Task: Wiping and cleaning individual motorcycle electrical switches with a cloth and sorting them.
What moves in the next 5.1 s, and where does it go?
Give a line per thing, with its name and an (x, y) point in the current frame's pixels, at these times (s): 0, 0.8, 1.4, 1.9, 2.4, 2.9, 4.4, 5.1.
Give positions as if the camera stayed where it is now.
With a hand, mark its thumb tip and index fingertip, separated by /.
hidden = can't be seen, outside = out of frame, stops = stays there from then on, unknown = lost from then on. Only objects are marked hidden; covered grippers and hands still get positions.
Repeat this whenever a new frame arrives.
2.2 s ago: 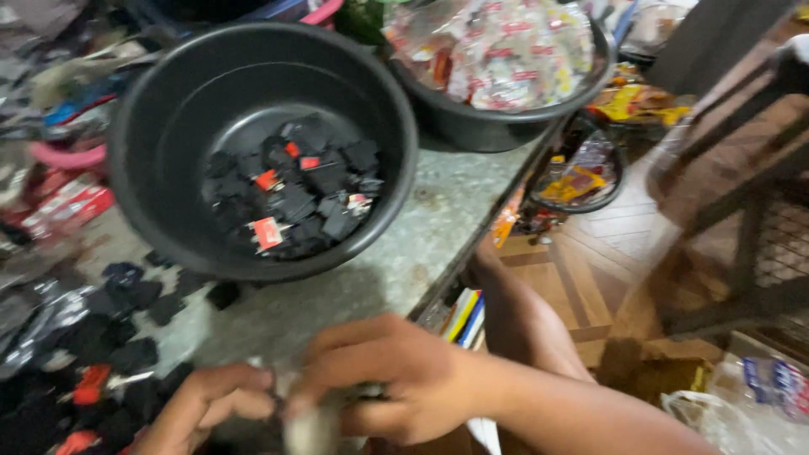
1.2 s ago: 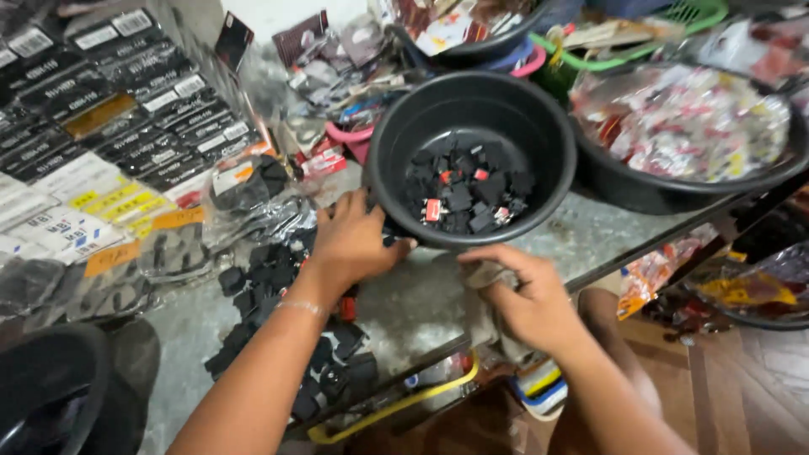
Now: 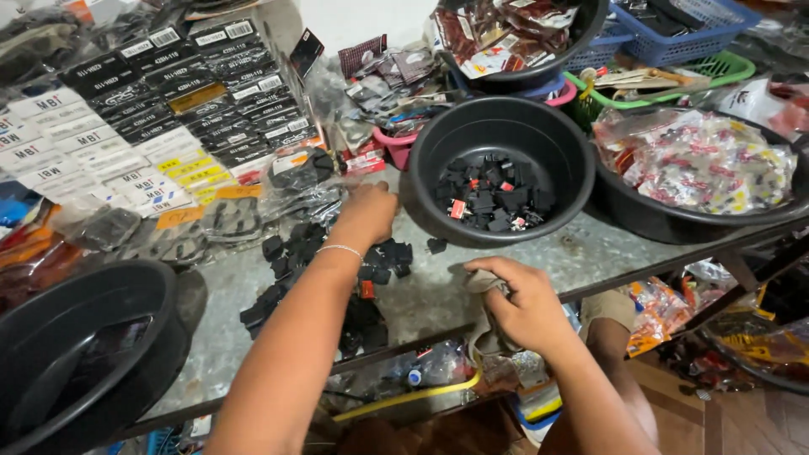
grey-beige wiping cloth: (488, 322) (482, 314) (503, 278) (439, 243) (425, 247) (419, 244) (435, 239) (438, 265)
black switch with metal terminals: (436, 245) (431, 247) (436, 266) hidden hidden hidden hidden (426, 279)
left hand: (376, 219)/(389, 214) (423, 258)/(426, 247) (422, 254)/(424, 241) (426, 249)/(434, 235) (421, 267)/(426, 249) (414, 263)/(425, 245) (412, 250)/(420, 240) (419, 269)/(420, 256)
right hand: (497, 299)/(470, 267) (488, 290)/(478, 269) (523, 244)/(519, 224) (437, 260)/(423, 238) (440, 261)/(421, 223) (429, 257)/(425, 225) (451, 252)/(445, 229) (445, 269)/(438, 254)

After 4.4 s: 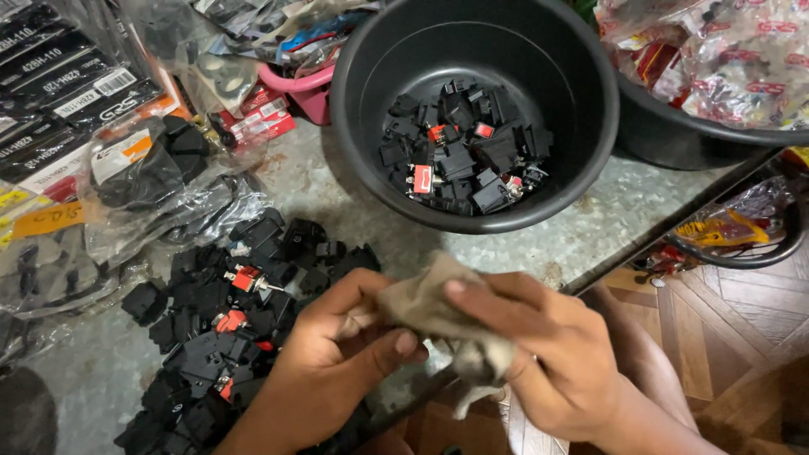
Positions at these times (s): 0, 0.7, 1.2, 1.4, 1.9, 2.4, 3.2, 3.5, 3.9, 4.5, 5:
grey-beige wiping cloth: (449, 318) (456, 347) (472, 310) (454, 353) (422, 367) (502, 414) (485, 324) (494, 321) (488, 335) (483, 329) (445, 357)
black switch with metal terminals: hidden (422, 339) (407, 291) (417, 312) (413, 307) (569, 379) hidden hidden hidden hidden hidden
black rocker switch: hidden hidden hidden hidden hidden hidden hidden hidden (370, 284) (411, 324) (414, 336)
left hand: (409, 345)/(412, 306) (424, 363)/(420, 337) (392, 317)/(396, 278) (403, 333)/(406, 296) (401, 329)/(403, 295) (368, 299)/(370, 261) (360, 313)/(377, 280) (356, 317)/(370, 262) (354, 310)/(365, 253) (415, 363)/(416, 306) (423, 375)/(411, 369)
right hand: (489, 346)/(461, 291) (468, 351)/(450, 326) (478, 320)/(465, 291) (462, 354)/(437, 334) (463, 366)/(424, 338) (624, 390)/(606, 406) (531, 302)/(526, 272) (526, 274)/(522, 252) (524, 294)/(506, 268) (517, 315)/(490, 285) (469, 393)/(426, 373)

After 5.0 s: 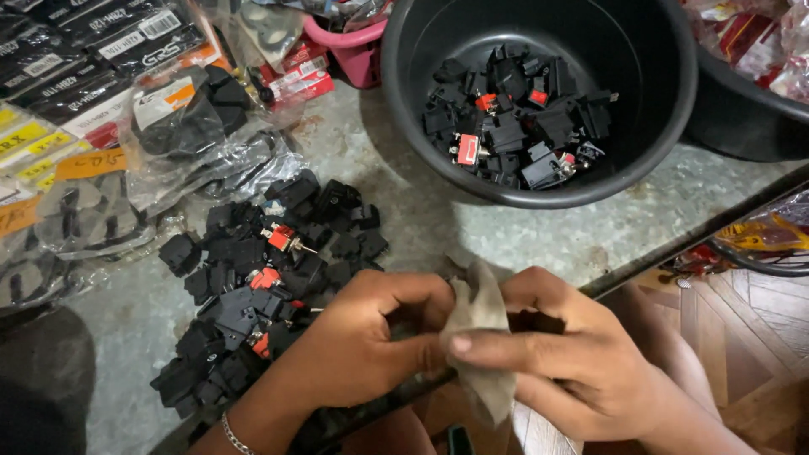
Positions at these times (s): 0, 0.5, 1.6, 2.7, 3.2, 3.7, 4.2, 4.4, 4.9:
grey-beige wiping cloth: (482, 335) (522, 313) (484, 296) (483, 354) (484, 361) (525, 325) (488, 319) (492, 328) (499, 346)
black rocker switch: (452, 311) (454, 323) hidden (450, 318) (449, 309) (461, 282) (466, 327) (465, 320) (460, 322)
left hand: (461, 352)/(446, 345) (439, 310)/(441, 295) (448, 310)/(450, 281) (471, 343)/(476, 315) (467, 337)/(468, 318) (443, 313)/(451, 280) (476, 362)/(450, 332) (477, 362)/(443, 340) (463, 336)/(459, 338)
right hand: (504, 374)/(462, 350) (537, 388)/(520, 391) (495, 316)/(476, 234) (484, 351)/(461, 297) (493, 338)/(464, 300) (508, 326)/(519, 263) (479, 362)/(457, 291) (468, 360)/(457, 291) (487, 347)/(475, 300)

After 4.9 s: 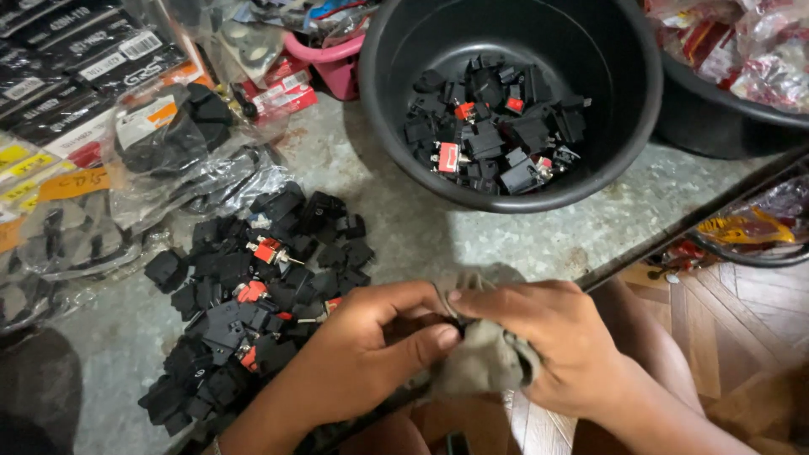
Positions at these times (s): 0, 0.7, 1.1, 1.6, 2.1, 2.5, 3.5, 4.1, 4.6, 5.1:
grey-beige wiping cloth: (483, 348) (476, 332) (491, 342) (495, 345) (505, 359) (525, 365) (551, 290) (565, 299) (531, 358) (589, 325)
black rocker switch: (445, 325) (465, 327) (468, 343) (462, 328) (455, 314) (462, 327) hidden hidden hidden hidden
small black switch: hidden hidden hidden hidden hidden hidden (418, 267) (407, 271) (462, 331) (547, 83)
left hand: (447, 339)/(444, 341) (446, 329)/(434, 346) (462, 371)/(424, 368) (455, 352)/(413, 372) (456, 345)/(411, 359) (473, 376)/(414, 370) (341, 230)/(347, 203) (403, 301)/(420, 258) (419, 331)/(418, 279) (327, 244)/(344, 201)
right hand: (470, 349)/(459, 303) (473, 340)/(458, 305) (468, 358)/(454, 311) (487, 349)/(457, 294) (487, 360)/(457, 290) (520, 366)/(490, 332) (596, 250)/(571, 173) (617, 280)/(554, 197) (516, 371)/(507, 359) (621, 264)/(610, 134)

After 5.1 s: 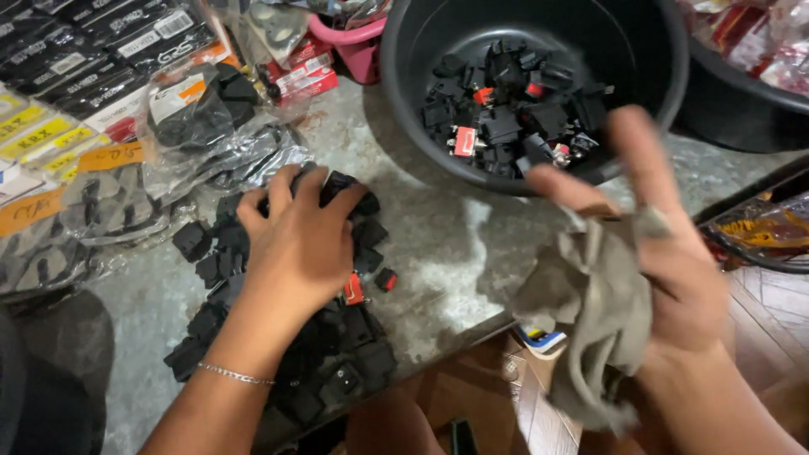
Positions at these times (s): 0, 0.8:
grey-beige wiping cloth: (594, 310) (521, 309)
left hand: (340, 232)/(357, 190) (448, 313)/(452, 262)
right hand: (627, 249)/(619, 122) (519, 327)/(519, 314)

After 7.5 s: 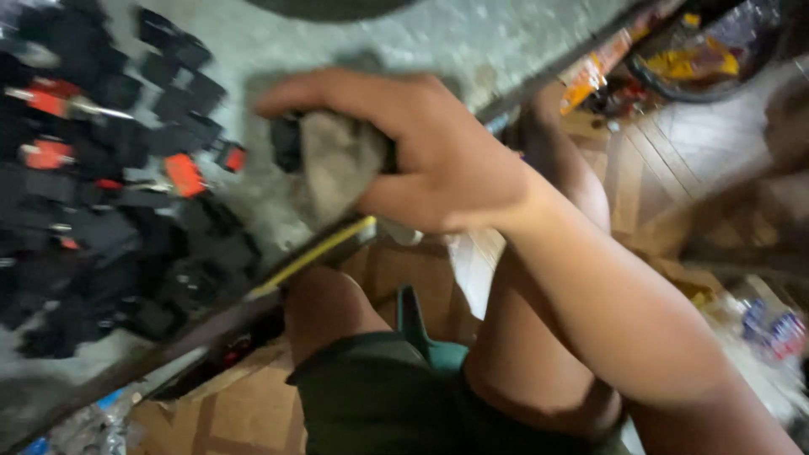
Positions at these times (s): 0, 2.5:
black plastic switch: (287, 142) (306, 103)
right hand: (345, 176)/(269, 106) (334, 165)/(276, 66)

